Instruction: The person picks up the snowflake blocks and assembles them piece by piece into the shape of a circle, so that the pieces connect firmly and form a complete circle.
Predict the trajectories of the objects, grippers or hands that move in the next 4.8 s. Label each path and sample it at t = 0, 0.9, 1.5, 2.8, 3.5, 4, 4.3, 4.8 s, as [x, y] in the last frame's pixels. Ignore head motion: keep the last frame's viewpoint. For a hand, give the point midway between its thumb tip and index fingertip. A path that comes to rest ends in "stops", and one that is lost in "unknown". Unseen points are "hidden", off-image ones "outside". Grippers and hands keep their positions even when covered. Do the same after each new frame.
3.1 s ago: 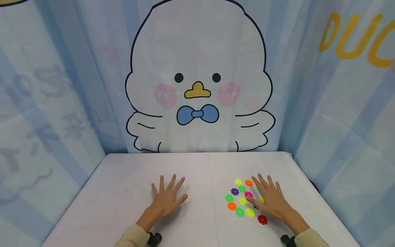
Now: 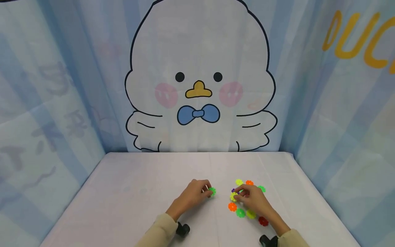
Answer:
green snowflake block: [212, 192] [202, 188] [201, 187] stops
yellow snowflake block: [234, 197] [208, 188] [207, 187] [206, 189] [206, 191] stops
left hand: [214, 192] [202, 188] [201, 187] [201, 188] [201, 187] [205, 191] stops
right hand: [235, 195] [211, 185] [209, 184] [209, 186] [209, 188] [210, 188] [209, 189] [227, 185]

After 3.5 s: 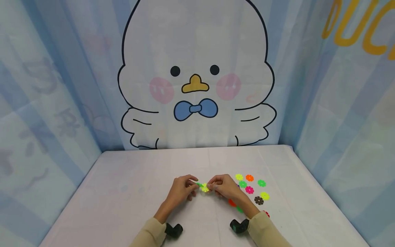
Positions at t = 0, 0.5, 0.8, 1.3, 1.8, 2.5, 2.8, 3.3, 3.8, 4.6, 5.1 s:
purple snowflake block: [236, 187] [236, 187] [236, 187] [236, 187] [236, 187] [235, 186] [235, 186] [233, 185] [222, 188] [211, 189] [210, 189]
right hand: [208, 184] [209, 185] [209, 186] [226, 181] [234, 184] [234, 187] [234, 187] [232, 185] [223, 187] [212, 188] [211, 188]

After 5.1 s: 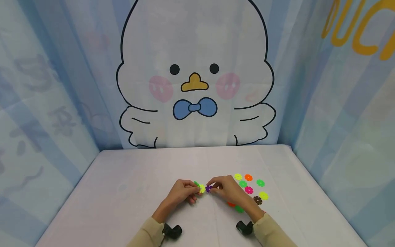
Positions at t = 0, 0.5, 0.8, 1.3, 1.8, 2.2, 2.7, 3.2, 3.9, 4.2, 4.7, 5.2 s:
right hand: [210, 187] [209, 187] [209, 188] [208, 188] [208, 187] [207, 187] [208, 186] [223, 183] [248, 187] [248, 189] [248, 189] [243, 188]

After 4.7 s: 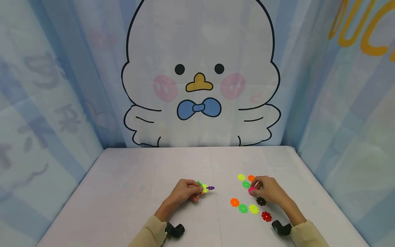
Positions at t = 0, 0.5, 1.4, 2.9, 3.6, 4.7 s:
pink snowflake block: [252, 190] [247, 191] [226, 189] [218, 190] stops
right hand: [251, 190] [246, 189] [226, 187] [218, 187] stops

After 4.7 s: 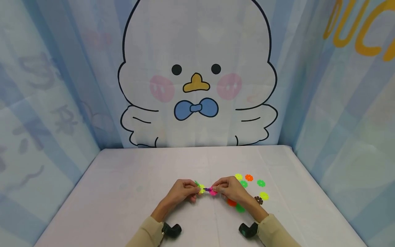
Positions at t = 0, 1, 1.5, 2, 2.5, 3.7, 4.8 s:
green snowflake block: [196, 183] [206, 175] stops
yellow snowflake block: [201, 189] [204, 179] stops
orange snowflake block: [249, 178] [249, 178] [249, 178] [249, 178] [249, 178] [249, 177] [235, 182]
right hand: [213, 187] [210, 190] [212, 190] [239, 177] [249, 174] [248, 176] [235, 180]

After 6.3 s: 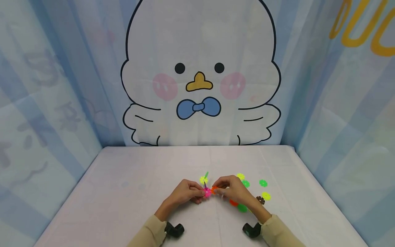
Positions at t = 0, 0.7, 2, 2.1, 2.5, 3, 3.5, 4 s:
green snowflake block: [207, 175] [205, 175] [204, 174] [203, 174] [202, 173] [200, 172] stops
right hand: [214, 189] [213, 189] [213, 190] [214, 190] [212, 190] [211, 190] [210, 190] [233, 184]

